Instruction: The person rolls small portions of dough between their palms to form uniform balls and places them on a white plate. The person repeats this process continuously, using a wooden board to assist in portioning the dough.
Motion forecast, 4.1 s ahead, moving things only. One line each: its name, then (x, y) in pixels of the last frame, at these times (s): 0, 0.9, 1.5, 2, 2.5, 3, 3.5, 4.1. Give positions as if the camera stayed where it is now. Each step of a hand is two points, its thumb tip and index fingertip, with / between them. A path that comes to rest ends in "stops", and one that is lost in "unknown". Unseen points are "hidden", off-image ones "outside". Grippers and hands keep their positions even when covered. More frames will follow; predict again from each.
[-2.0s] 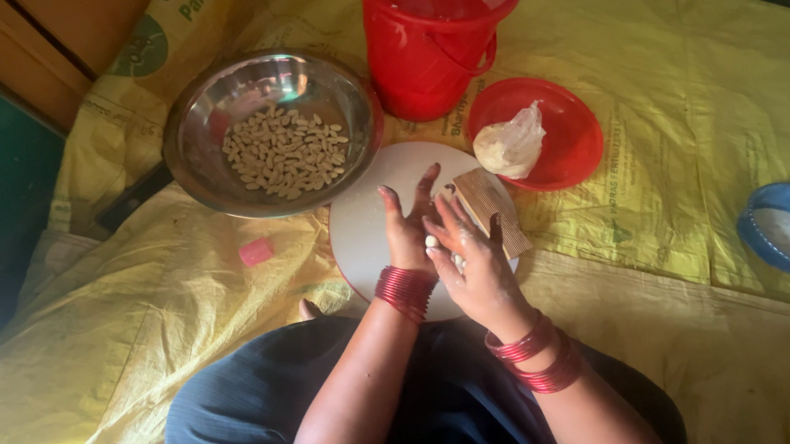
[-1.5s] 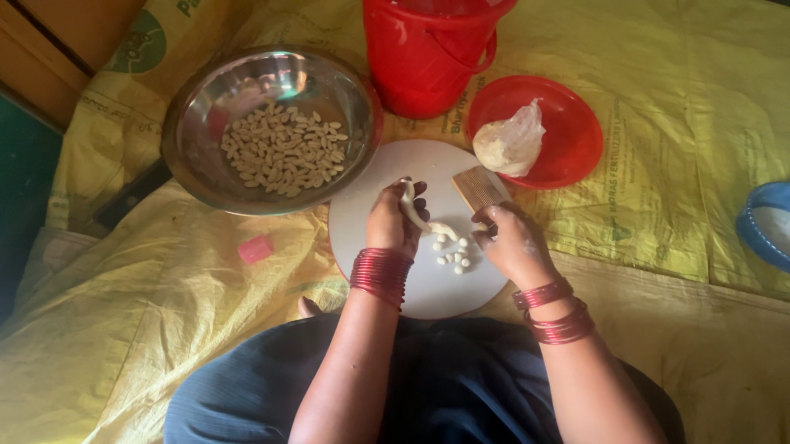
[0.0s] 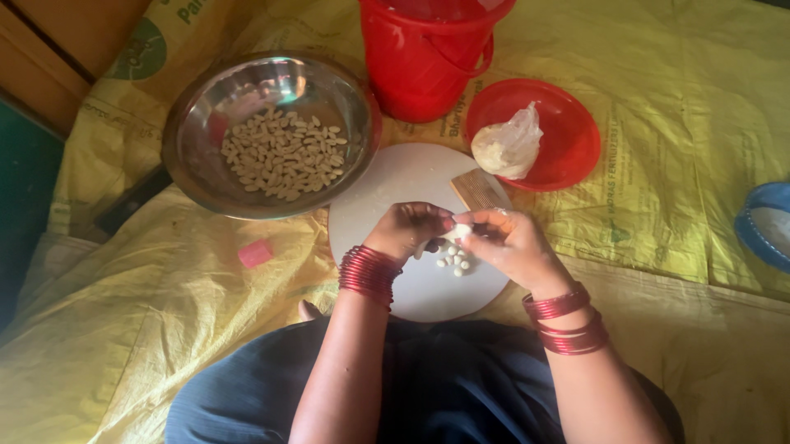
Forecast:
rope of dough: (434, 237) (425, 215) (430, 195) (430, 202) (428, 201) (435, 203) stops
small dough ball: (460, 231) (460, 225) (413, 231) hidden hidden hidden hidden (433, 234)
left hand: (448, 224)/(452, 222) (425, 195)/(442, 180) (357, 189)/(418, 166) (357, 186)/(417, 162) (352, 183)/(419, 157) (363, 187)/(426, 165) stops
right hand: (462, 239)/(454, 222) (464, 229)/(471, 211) (446, 257)/(422, 223) (457, 297)/(427, 240) (459, 300)/(424, 245) (463, 299)/(427, 242) (463, 296)/(430, 240) (469, 279)/(440, 214)

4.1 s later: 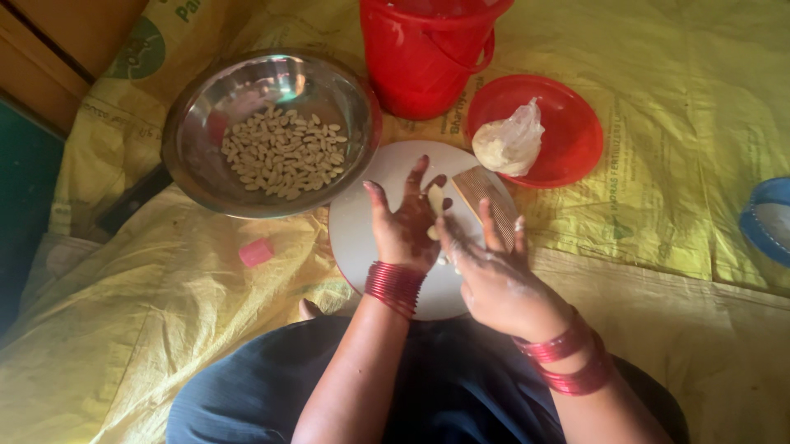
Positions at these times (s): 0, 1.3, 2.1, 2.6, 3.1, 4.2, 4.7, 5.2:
rope of dough: (436, 199) hidden (432, 221) (435, 228) (423, 223) (443, 213) (442, 239) (441, 237)
small dough ball: (433, 233) (433, 233) (465, 225) (469, 220) (474, 224) hidden (481, 256) (481, 256)
left hand: (360, 185)/(425, 160) (380, 185)/(441, 165) (458, 224)/(458, 225) (456, 223)/(460, 224) (417, 198)/(442, 198) (463, 220)/(459, 205) (451, 223)/(450, 201) (454, 221)/(448, 204)
right hand: (470, 278)/(440, 213) (433, 243)/(444, 194) (460, 231)/(473, 176) (489, 223)/(481, 193) (486, 221)/(471, 215) (461, 238)/(455, 211) (464, 233)/(468, 218) (463, 230)/(465, 218)

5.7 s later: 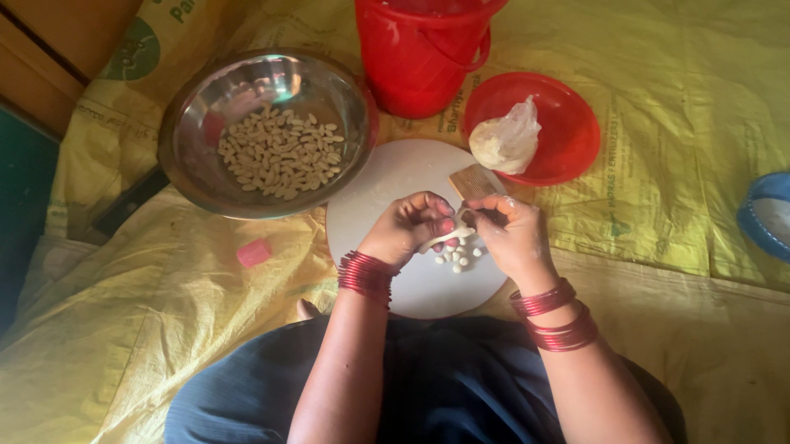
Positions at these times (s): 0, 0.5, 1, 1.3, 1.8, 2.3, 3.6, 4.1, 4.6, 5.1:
rope of dough: (443, 237) (428, 218) (433, 201) (412, 195) (428, 198) (444, 196) (427, 192) (409, 201) (427, 219) (446, 238)
small dough ball: hidden (469, 214) (422, 246) hidden hidden hidden (421, 231) (477, 206) (484, 227) (486, 232)
left hand: (450, 225)/(447, 216) (425, 202)/(442, 190) (374, 176)/(437, 164) (334, 179)/(402, 151) (348, 181)/(421, 155) (372, 188)/(439, 164) (352, 185)/(415, 157) (383, 174)/(398, 162) (444, 212)/(439, 187) (456, 227)/(450, 201)
right hand: (476, 215)/(470, 205) (484, 204)/(476, 203) (433, 244)/(425, 232) (428, 284)/(408, 231) (452, 296)/(412, 239) (458, 291)/(420, 229) (435, 263)/(422, 210) (480, 210)/(486, 204) (483, 231)/(483, 221) (462, 242)/(457, 216)

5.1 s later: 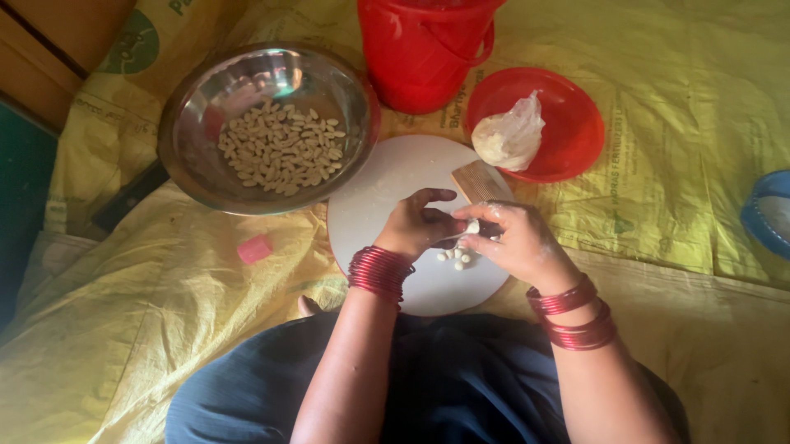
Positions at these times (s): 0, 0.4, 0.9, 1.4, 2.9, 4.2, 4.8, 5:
rope of dough: (447, 236) (461, 218) (422, 214) (420, 190) (427, 193) (448, 198) (439, 216) (436, 216)
small dough ball: hidden (488, 209) (465, 217) hidden hidden hidden (471, 215) (469, 216)
left hand: (457, 224)/(451, 198) (453, 229)/(454, 202) (423, 187)/(439, 197) (344, 168)/(413, 146) (346, 176)/(416, 147) (372, 182)/(439, 159) (462, 223)/(462, 216) (459, 220)/(462, 214)
right hand: (463, 239)/(458, 213) (480, 218)/(485, 197) (477, 217)/(476, 204) (435, 257)/(405, 222) (458, 292)/(421, 237) (430, 247)/(428, 196) (466, 221)/(482, 162) (461, 224)/(475, 165)

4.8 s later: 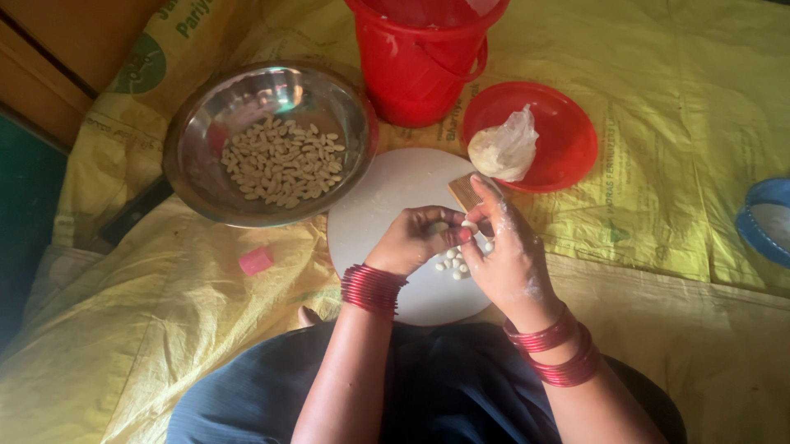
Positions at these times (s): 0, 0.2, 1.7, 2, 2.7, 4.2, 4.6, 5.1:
rope of dough: (438, 228) (435, 228) (420, 226) (422, 221) hidden (443, 235) (423, 208) (446, 206)
small dough ball: hidden hidden hidden hidden hidden (463, 226) (448, 230) (428, 237)
left hand: (461, 235)/(461, 227) (458, 232)/(461, 226) (420, 199)/(433, 197) (422, 209)/(436, 194) (441, 229)/(436, 214) (442, 240)/(443, 234) (381, 190)/(429, 185) (381, 199)/(443, 183)
right hand: (464, 233)/(478, 176) (459, 236)/(471, 179) (491, 233)/(488, 231) (498, 249)/(488, 242) (491, 229)/(484, 224) (474, 227)/(471, 215) (431, 255)/(418, 242) (454, 261)/(436, 200)

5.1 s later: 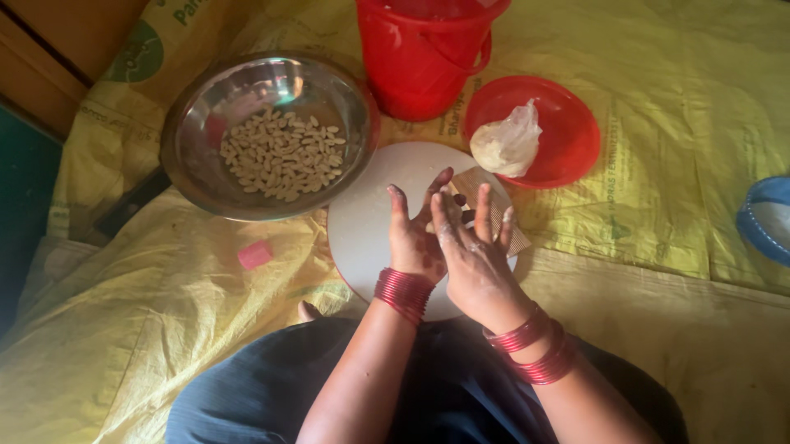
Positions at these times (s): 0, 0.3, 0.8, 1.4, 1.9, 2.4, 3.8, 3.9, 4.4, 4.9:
rope of dough: (449, 197) (412, 195) (416, 197) (430, 195) (423, 211) (442, 203) (427, 184) (434, 183) (450, 197) (421, 182)
small dough ball: (431, 228) (430, 228) (427, 228) (425, 228) (461, 213) hidden hidden hidden hidden hidden
small dough ball: hidden hidden hidden hidden hidden hidden (449, 226) (432, 237) hidden hidden
left hand: (384, 190)/(446, 175) (339, 185)/(405, 157) (348, 183)/(413, 157) (360, 185)/(424, 161) (420, 192)/(425, 173) (441, 210)/(440, 197) (392, 179)/(423, 170) (384, 176)/(434, 164) (373, 194)/(434, 174) (346, 190)/(401, 159)
right hand: (457, 252)/(440, 191) (449, 294)/(414, 238) (454, 293)/(418, 235) (458, 266)/(437, 210) (457, 220)/(463, 208) (482, 234)/(480, 233) (462, 228)/(454, 214) (441, 240)/(441, 226) (461, 257)/(439, 204) (465, 289)/(429, 234)

